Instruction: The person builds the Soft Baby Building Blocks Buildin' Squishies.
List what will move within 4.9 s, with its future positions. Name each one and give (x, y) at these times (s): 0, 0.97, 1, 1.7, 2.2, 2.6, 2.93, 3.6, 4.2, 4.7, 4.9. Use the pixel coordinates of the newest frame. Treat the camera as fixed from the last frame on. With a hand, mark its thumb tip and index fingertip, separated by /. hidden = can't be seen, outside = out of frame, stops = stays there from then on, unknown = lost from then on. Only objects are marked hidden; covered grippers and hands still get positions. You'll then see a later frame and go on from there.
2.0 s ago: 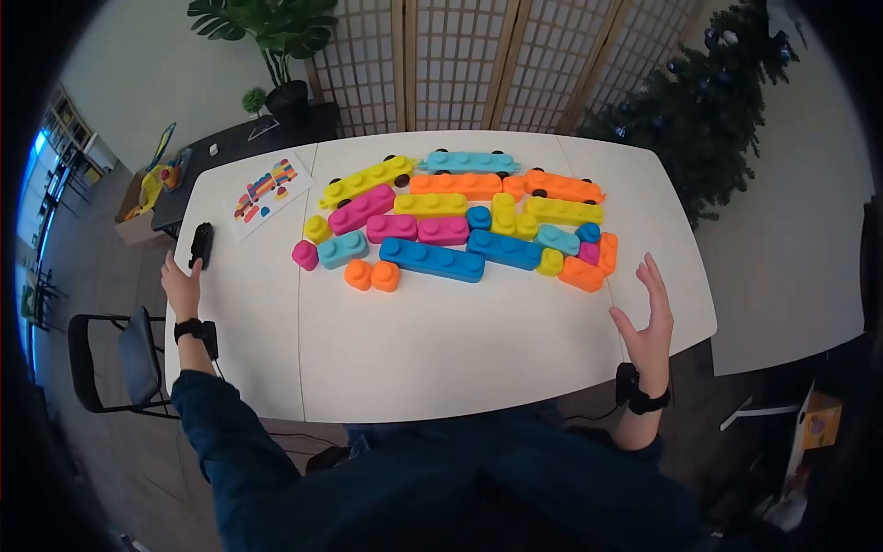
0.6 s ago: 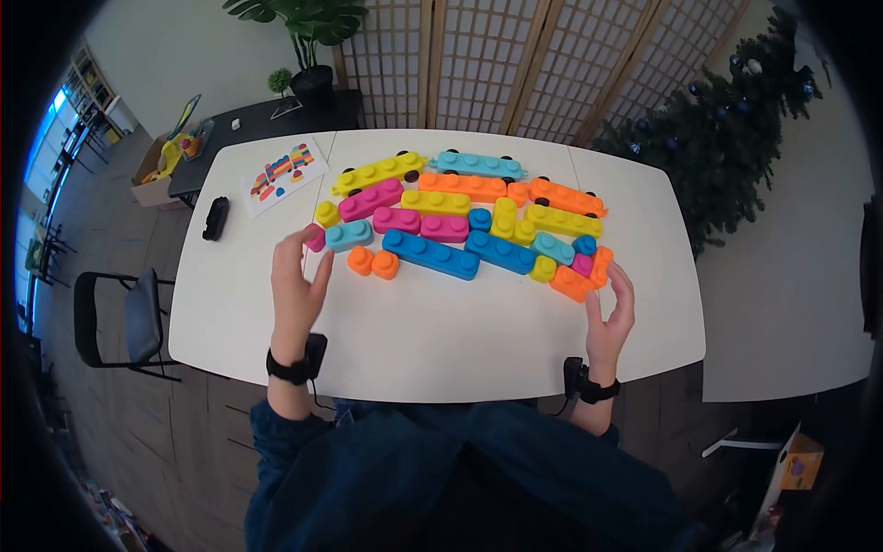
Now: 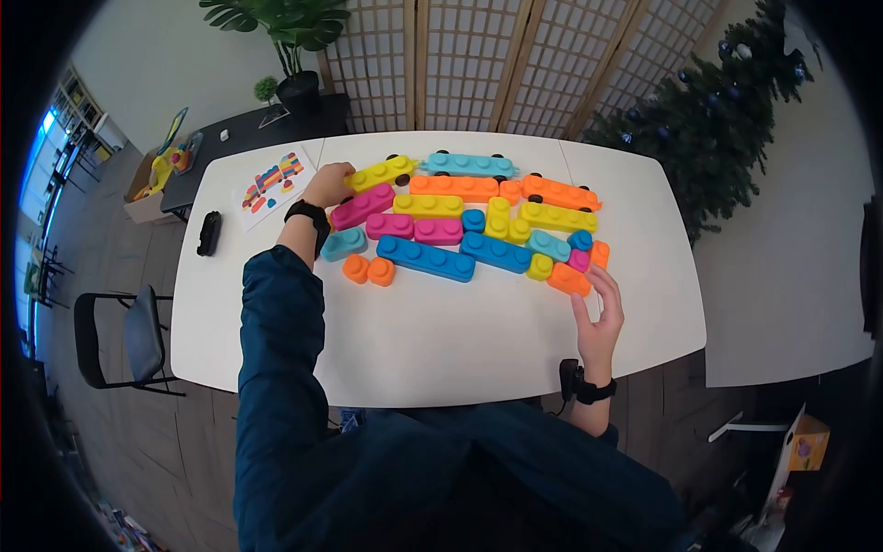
yellow wheeled base block: (375, 174) (449, 292) (450, 297) (460, 306) stops
pink one-stud block: (308, 248) (308, 248) (308, 248) (308, 248) (308, 248) (308, 248) (306, 246) (376, 285) (421, 307) stops
left hand: (351, 190)/(352, 169) (415, 309)/(425, 274) (418, 314)/(428, 280) (422, 327)/(425, 285) (421, 329)/(426, 291) (421, 328)/(426, 291) (317, 258)/(307, 228) (375, 299)/(377, 263) (415, 322)/(422, 291) stops
right hand: (576, 292)/(587, 271) (525, 294)/(532, 268) (520, 297)/(525, 269) (501, 310)/(502, 290) stops

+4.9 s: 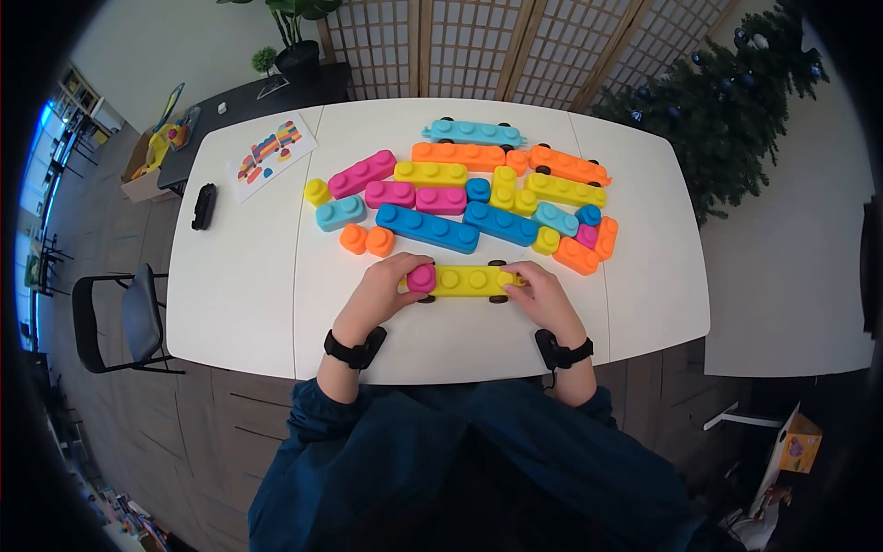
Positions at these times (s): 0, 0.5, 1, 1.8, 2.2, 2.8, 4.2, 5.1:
pink three-stud block: (362, 172) (362, 172) (362, 172) (441, 220) (482, 268) (472, 275) stops
yellow one-stud block: (316, 190) (316, 190) (316, 190) (316, 190) (316, 190) (316, 190) (316, 191) (450, 265)
left hand: (422, 294)/(429, 260) (425, 293)/(424, 258) (339, 181)/(330, 162) (402, 228)/(403, 203) (437, 286)/(439, 243) (419, 288)/(421, 257) (316, 191)/(305, 170) (448, 277)/(450, 243)
right hand: (506, 284)/(504, 265) (507, 285)/(507, 266) (504, 283)/(504, 266) (505, 268)/(518, 226) (495, 285)/(497, 250) (488, 290)/(485, 256) (496, 279)/(499, 256) (495, 279)/(498, 256)

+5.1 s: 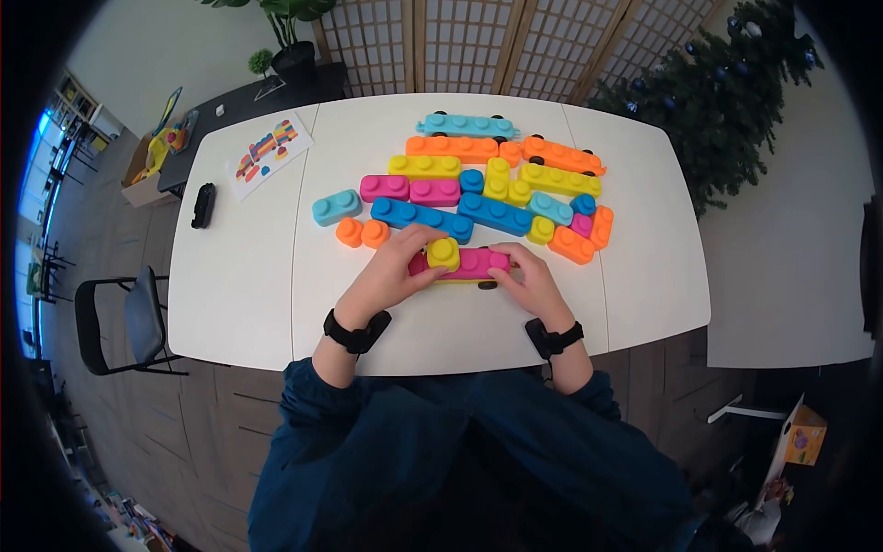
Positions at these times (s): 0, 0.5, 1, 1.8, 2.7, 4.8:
light blue two-stud block: (337, 207) (337, 207) (337, 207) (338, 206) (478, 235) hidden
left hand: (441, 266)/(442, 232) (434, 271)/(439, 239) (431, 275)/(438, 243) (333, 219)/(328, 192) (441, 272)/(441, 221) (351, 244)/(356, 217)

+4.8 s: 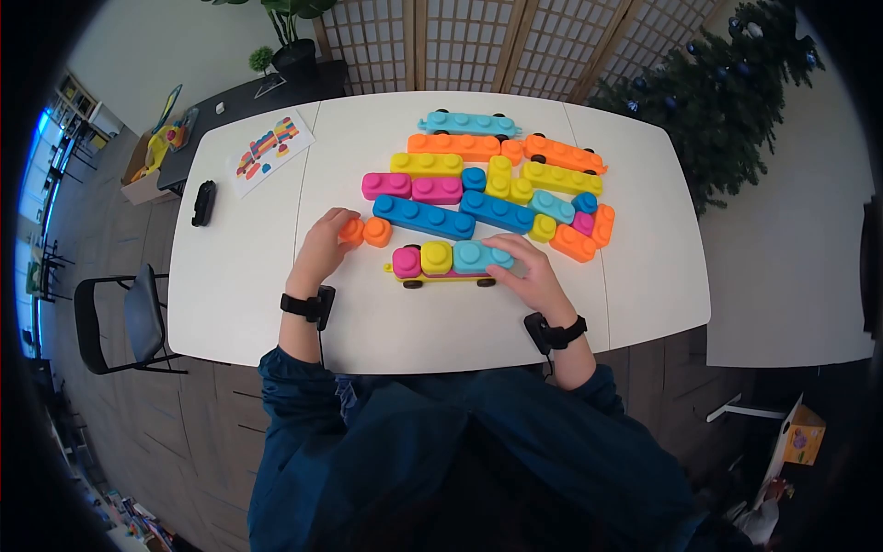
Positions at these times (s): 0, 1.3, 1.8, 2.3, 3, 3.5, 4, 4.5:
yellow wheeled base block: hidden (459, 280) (460, 280) (441, 280) (440, 280) (445, 281) stops
orange one-stud block: (350, 232) (463, 250) (463, 251) (462, 250) (461, 250) (465, 250) stops
orange one-stud block: (377, 232) (377, 232) (377, 232) (377, 232) (372, 221) (469, 244) (510, 240) (503, 246)
left hand: (353, 241)/(358, 214) (471, 268)/(467, 233) (471, 270)/(467, 233) (394, 238)/(391, 196) (373, 234)/(365, 209) (461, 264)/(463, 217) (423, 274)/(430, 236) (420, 270)/(430, 236)

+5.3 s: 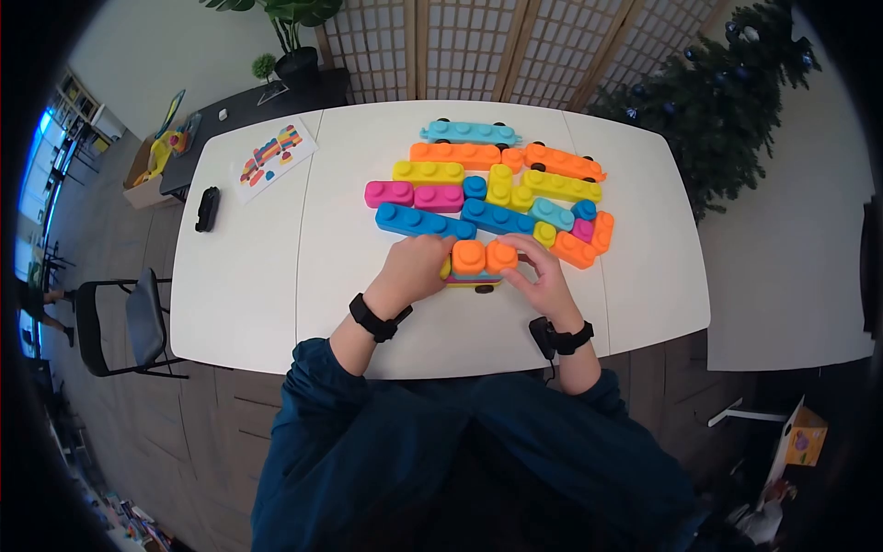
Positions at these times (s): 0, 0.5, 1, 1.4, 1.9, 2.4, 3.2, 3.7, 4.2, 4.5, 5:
yellow wheeled base block: (455, 286) (432, 286) (428, 287) (423, 290) (340, 208) (361, 176) stops
pink one-stud block: hidden hidden (384, 277) (378, 284) (288, 221) (322, 176) stops
pink three-stud block: (465, 282) (442, 282) (439, 281) (434, 286) (341, 195) (364, 163) stops
yellow one-stud block: (446, 266) (415, 270) (404, 268) (397, 276) (295, 205) (334, 159) stops
light blue two-stud block: (481, 276) (454, 275) (453, 274) (446, 278) (339, 181) (370, 149) stops
orange one-stud block: (468, 257) (437, 257) (436, 258) (428, 264) (308, 176) (352, 136) stops
orange one-stud block: (502, 255) (470, 252) (469, 252) (463, 255) (334, 153) (376, 124) stops
light blue wheeled base block: (470, 132) (470, 132) (470, 132) (470, 132) (470, 132) (470, 132) (470, 132) (470, 132) (460, 130) (465, 127) (498, 213)
left hand: (444, 276)/(446, 249) (421, 280)/(423, 248) (399, 298)/(396, 257) (396, 296)/(390, 268) (318, 225)/(305, 205) (339, 185)/(329, 162) (346, 184)/(329, 154) (347, 244)/(343, 233) (346, 256)/(342, 245) (344, 257)/(341, 247) (389, 273)/(377, 241)
right hand: (502, 269)/(501, 237) (485, 280)/(491, 231) (470, 277)/(472, 243) (465, 278)/(466, 245) (480, 277)/(479, 244) (492, 280)/(490, 257) (535, 221)/(533, 192) (507, 128)/(508, 115) (485, 141)/(479, 119) (489, 140)/(483, 118) (539, 235)/(528, 199)

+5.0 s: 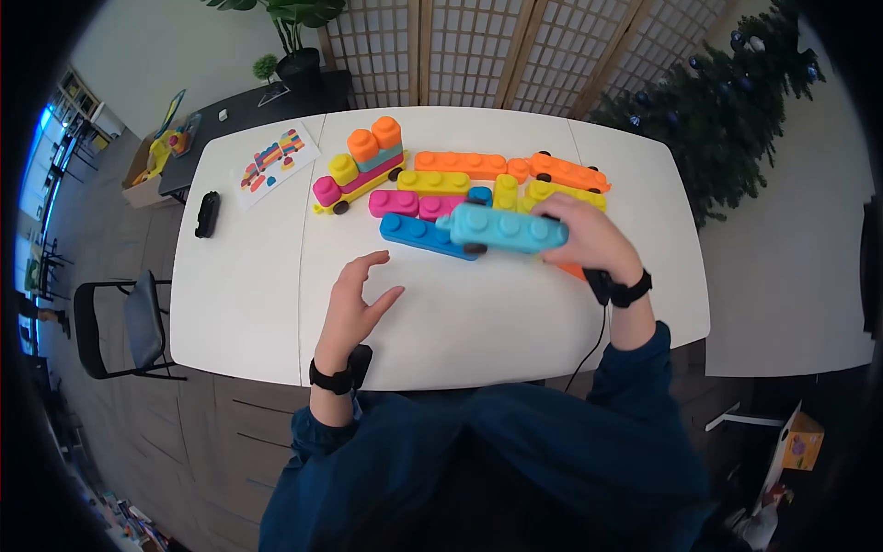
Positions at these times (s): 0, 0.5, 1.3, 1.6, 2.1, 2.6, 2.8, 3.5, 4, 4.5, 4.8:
light blue wheeled base block: (506, 229) (471, 293) (470, 286) (470, 285) (470, 286) (470, 286) (470, 286) (471, 299) stops
orange four-stud block: (459, 164) (459, 164) (459, 164) (459, 164) (459, 164) (471, 155) (497, 163) (473, 280) stops
left hand: (395, 286)/(383, 254) (433, 312)/(435, 267) (433, 302)/(432, 265) (434, 301)/(434, 263) (432, 299)/(431, 267) (432, 300)/(431, 267) (432, 301)/(431, 267) (428, 288)/(432, 263) (427, 290)/(430, 268) (432, 297)/(430, 265) (432, 299)/(428, 265)
right hand: (546, 250)/(536, 213) (498, 307)/(491, 275) (509, 293)/(511, 271) (512, 281)/(516, 259) (498, 161)/(500, 150) (503, 153)/(507, 139) (532, 167)/(541, 151) (513, 282)/(522, 264) (509, 286)/(518, 268) (505, 218)/(509, 198) (482, 200)/(481, 184)

